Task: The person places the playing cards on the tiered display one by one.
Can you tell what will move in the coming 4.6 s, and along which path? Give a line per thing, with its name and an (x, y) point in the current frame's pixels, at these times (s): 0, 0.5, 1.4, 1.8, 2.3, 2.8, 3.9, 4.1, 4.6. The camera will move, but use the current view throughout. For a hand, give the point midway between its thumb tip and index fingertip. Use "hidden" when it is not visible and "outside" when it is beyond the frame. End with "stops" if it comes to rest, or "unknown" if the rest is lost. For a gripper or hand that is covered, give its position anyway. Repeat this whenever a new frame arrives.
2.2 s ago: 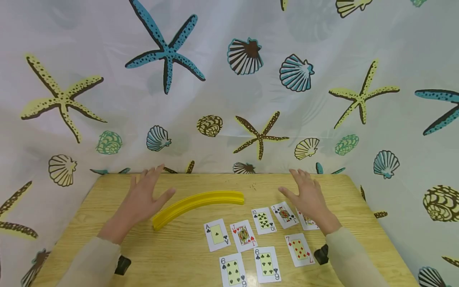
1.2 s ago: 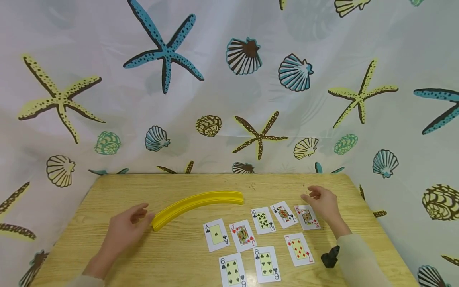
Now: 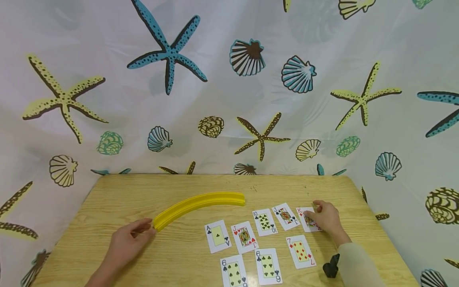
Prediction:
king of diamonds playing card: (310, 219) (309, 219) (310, 219) (311, 217) (305, 207) (287, 200) (252, 193) (244, 194) (221, 198)
right hand: (290, 201) (289, 203) (291, 203) (293, 199) (288, 188) (274, 185) (243, 180) (236, 180) (215, 184)

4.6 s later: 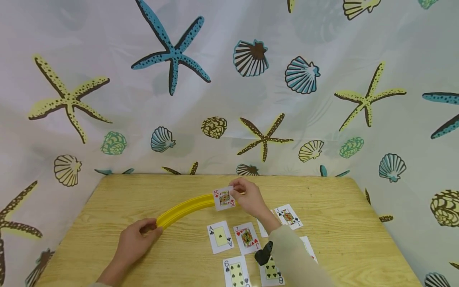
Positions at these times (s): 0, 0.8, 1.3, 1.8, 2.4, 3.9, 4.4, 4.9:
king of diamonds playing card: (224, 199) (189, 204) (173, 205) (168, 206) stops
right hand: (218, 185) (186, 189) (172, 190) (167, 191) (162, 192) (165, 192) stops

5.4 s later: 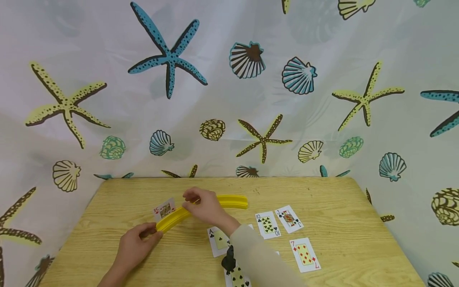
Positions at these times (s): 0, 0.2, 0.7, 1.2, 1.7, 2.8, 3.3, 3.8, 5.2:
black ace playing card: (219, 240) (219, 240) (219, 240) (219, 240) (219, 240) (221, 237) (219, 236) (217, 234) (198, 224)
right hand: (176, 195) (182, 197) (198, 203) (209, 212) (212, 221) (212, 223) (211, 219) (211, 213) (195, 209)

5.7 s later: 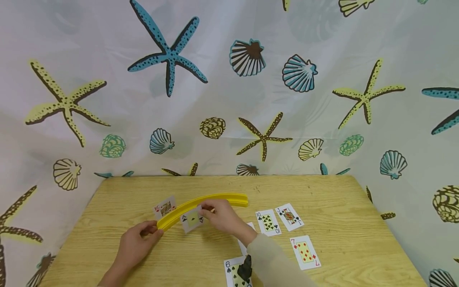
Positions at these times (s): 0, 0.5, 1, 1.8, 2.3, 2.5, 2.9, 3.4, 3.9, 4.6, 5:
black ace playing card: (193, 219) (184, 217) (177, 215) (169, 217) stops
right hand: (189, 204) (182, 201) (175, 200) (169, 201) (168, 200) (168, 201) (169, 202) (170, 202) (180, 199) (209, 196) (221, 200)

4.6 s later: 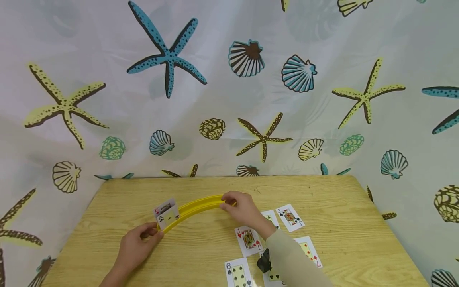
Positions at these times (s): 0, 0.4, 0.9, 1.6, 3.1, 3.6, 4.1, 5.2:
jack of hearts playing card: (249, 240) (249, 240) (249, 240) (248, 239) (245, 228) (239, 221) (233, 215) (214, 206)
right hand: (210, 197) (221, 201) (231, 208) (233, 220) (233, 211) (232, 202) (226, 198) (209, 192)

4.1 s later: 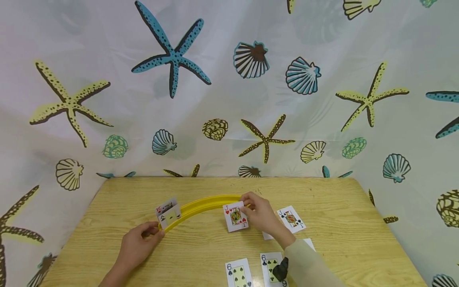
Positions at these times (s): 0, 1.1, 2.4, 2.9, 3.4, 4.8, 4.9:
jack of hearts playing card: (236, 216) (218, 206) (197, 196) (194, 196) stops
right hand: (227, 198) (211, 193) (193, 184) stops

